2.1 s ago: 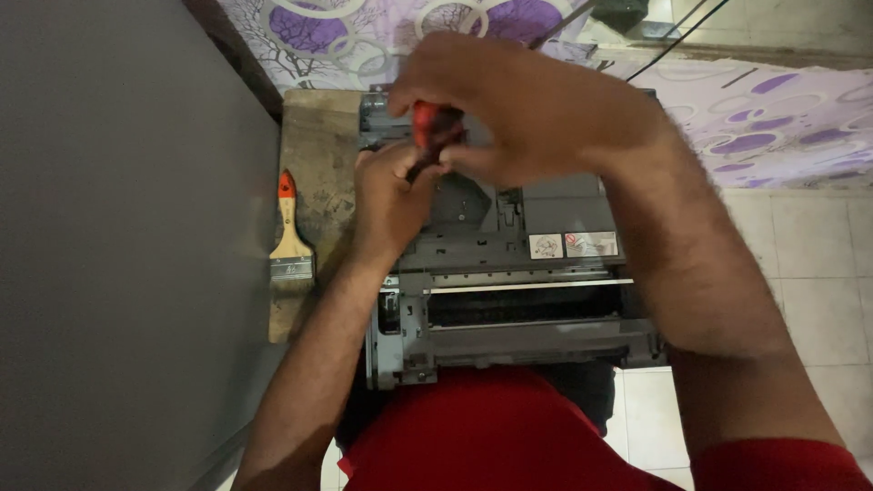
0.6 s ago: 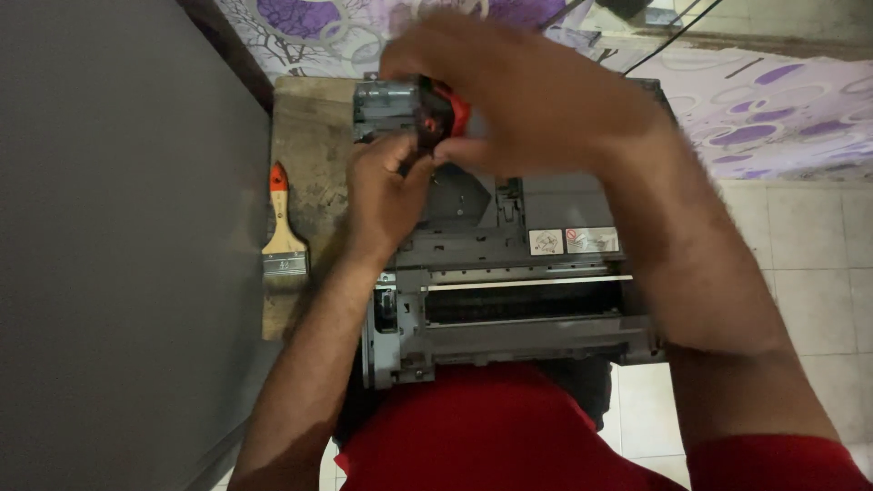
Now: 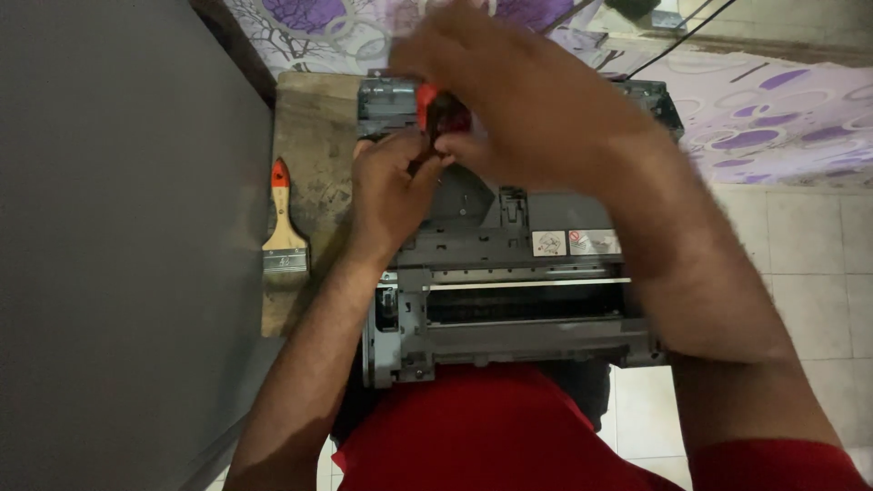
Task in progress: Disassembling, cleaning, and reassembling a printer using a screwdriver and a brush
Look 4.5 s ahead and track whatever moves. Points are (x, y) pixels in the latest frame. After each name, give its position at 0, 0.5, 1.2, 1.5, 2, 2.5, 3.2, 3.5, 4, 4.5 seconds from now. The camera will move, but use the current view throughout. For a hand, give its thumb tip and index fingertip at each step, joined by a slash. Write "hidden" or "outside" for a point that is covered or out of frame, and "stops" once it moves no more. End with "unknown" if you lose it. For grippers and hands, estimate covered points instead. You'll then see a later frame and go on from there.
red and black screwdriver: (438, 119) (434, 104) (421, 145) (344, 137) (314, 173) (312, 163) stops
gray printer body: (514, 225) (514, 225) (514, 225) (514, 225) (514, 225) (517, 232) (546, 207) (618, 237) (604, 264) (606, 279)
left hand: (444, 154)/(431, 172) (441, 157)/(435, 160) (455, 179)/(435, 137) (372, 181)/(348, 149) (331, 197)/(275, 166) (355, 245)/(354, 215) (380, 258)/(391, 211) (443, 223)/(392, 159) (420, 260)/(411, 229) (416, 264)/(424, 242)
right hand: (449, 139)/(397, 68) (422, 136)/(443, 81) (400, 172)/(414, 135) (564, 265)/(631, 91) (691, 325)/(741, 258) (676, 349)/(734, 299) (604, 312)/(684, 333) (653, 332)/(713, 330) (651, 337)/(729, 293) (644, 363)/(709, 338)

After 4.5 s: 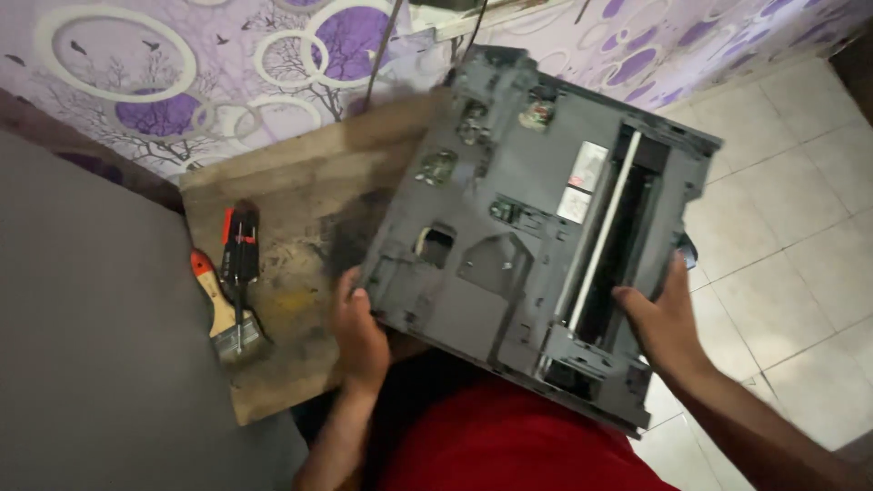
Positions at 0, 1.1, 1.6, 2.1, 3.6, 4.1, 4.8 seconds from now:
gray printer body: (536, 229) (444, 193) (438, 185) (422, 187) (441, 180) (445, 187) (445, 187)
curved white paper guide with black ribs: hidden hidden (636, 208) (636, 208) (672, 219) (689, 110) (471, 142)
left hand: (363, 290)/(366, 269) (266, 115)/(276, 112) (306, 194)/(280, 165) (304, 205)/(259, 181) (321, 205)/(277, 177) (271, 313)/(236, 289) (297, 306)/(254, 281)
right hand: (606, 290)/(658, 243) (609, 270)/(637, 232) (594, 278)/(621, 227) (618, 246)/(619, 245) (693, 239)/(689, 239) (766, 149)/(751, 137) (549, 114)/(532, 119)

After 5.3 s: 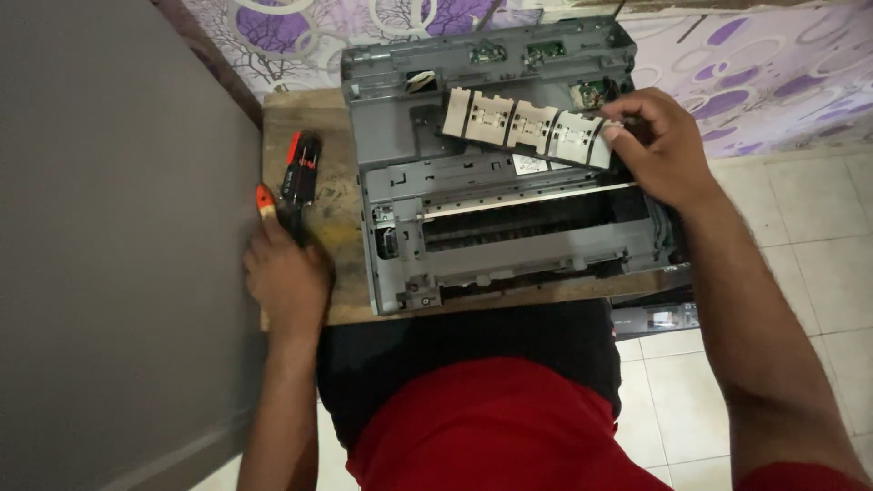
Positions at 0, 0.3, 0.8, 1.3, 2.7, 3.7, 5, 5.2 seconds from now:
wooden paintbrush with orange tip: (271, 222) (274, 271) (424, 434) (520, 322) (557, 333) (526, 345) (502, 323) (555, 311)
left hand: (307, 246)/(264, 215) (307, 309)/(263, 271) (397, 457)/(442, 405) (368, 303)/(364, 278) (392, 286)/(380, 243) (395, 284)/(382, 242) (401, 285)/(389, 245) (394, 289)/(388, 246)
right hand: (609, 129)/(608, 117) (678, 154)/(682, 130) (522, 453)/(496, 369) (544, 342)/(548, 326) (570, 362)/(564, 348) (550, 402)/(529, 371) (512, 358)/(501, 340) (564, 339)/(551, 331)

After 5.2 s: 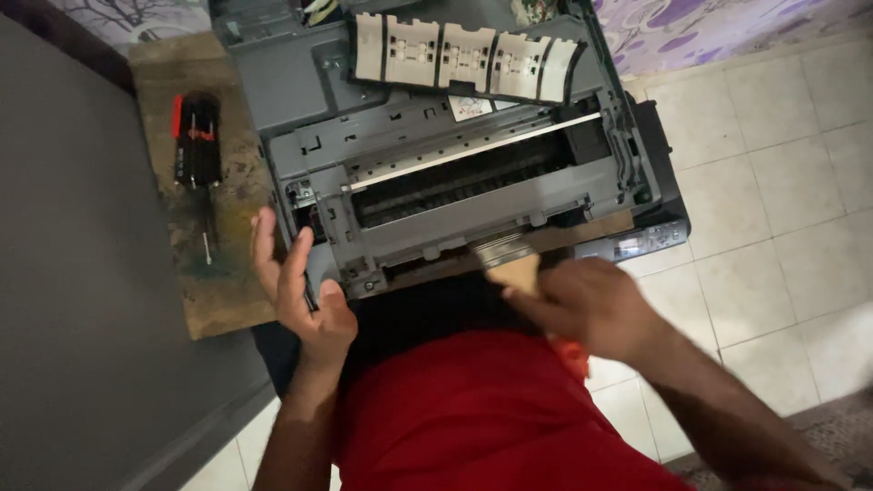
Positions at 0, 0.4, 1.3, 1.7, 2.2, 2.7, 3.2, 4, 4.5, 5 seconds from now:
wooden paintbrush with orange tip: (520, 276) (514, 283) (563, 284) (574, 281) (540, 290) (441, 318) (436, 317) (457, 320) (176, 240) (190, 224)
left hand: (328, 283)/(315, 230) (329, 281)/(316, 231) (329, 280)/(322, 237) (336, 281)/(325, 241) (338, 284)/(325, 242) (335, 285)/(326, 241) (326, 282)/(325, 235) (404, 347)/(385, 301) (221, 266)/(141, 241) (220, 253)/(161, 236)
right hand: (530, 307)/(516, 299) (529, 332)/(507, 306) (561, 316)/(550, 300) (562, 335)/(555, 312) (538, 339)/(530, 316) (428, 348)/(428, 333) (431, 330)/(462, 353) (451, 339)/(462, 345) (530, 289)/(521, 235) (623, 145)/(634, 115)

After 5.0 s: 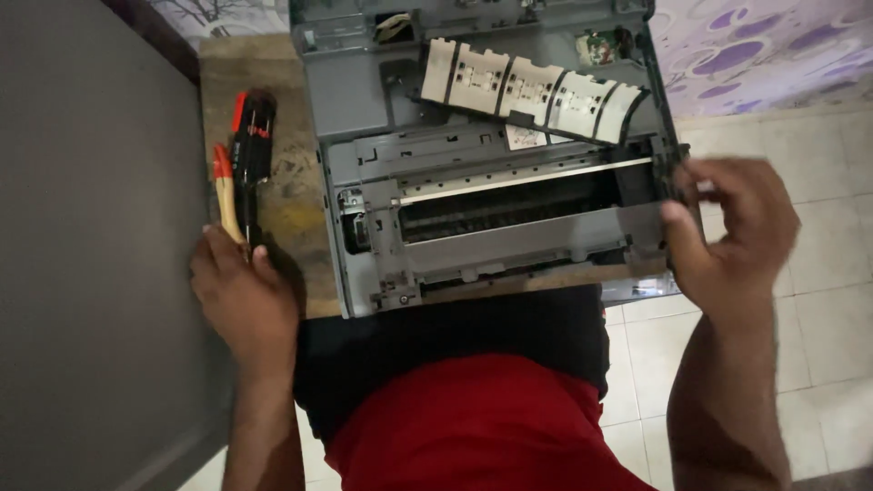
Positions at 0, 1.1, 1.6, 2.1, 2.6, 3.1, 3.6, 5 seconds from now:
curved white paper guide with black ribs: (529, 93) (519, 94) (588, 145) (536, 353) (526, 326) (526, 305) (526, 309) (487, 312)
left hand: (256, 247)/(203, 225) (286, 255)/(274, 229) (580, 383)/(531, 267) (450, 387)/(459, 359) (468, 345)/(478, 334) (440, 326)/(438, 343) (444, 323)/(465, 343) (444, 320)/(453, 331)
right hand: (674, 194)/(690, 167) (574, 106)/(582, 112) (584, 254)/(575, 240) (603, 377)/(591, 304) (605, 302)/(579, 312) (632, 291)/(592, 316) (628, 296)/(604, 317) (505, 321)/(485, 297)

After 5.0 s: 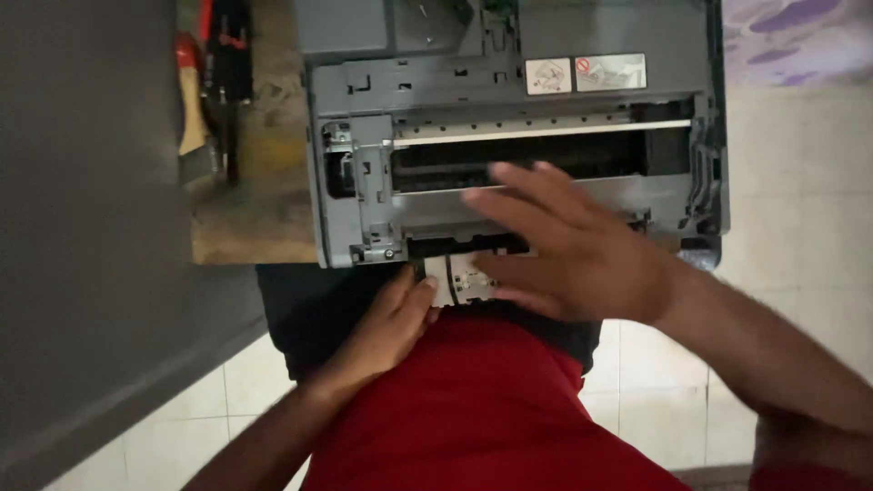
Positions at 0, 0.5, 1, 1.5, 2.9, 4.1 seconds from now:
curved white paper guide with black ribs: (477, 277) (519, 283) (518, 282) (517, 285) (519, 244) (519, 244)
left hand: (432, 281)/(441, 292) (432, 277)/(437, 276) (431, 269)/(445, 260) (431, 264)/(434, 291) (423, 293)/(446, 268) (314, 240)/(301, 217)
right hand: (493, 290)/(474, 263) (444, 265)/(427, 270) (431, 255)/(430, 262) (436, 256)/(431, 262) (577, 260)/(566, 164) (665, 225)/(790, 167)

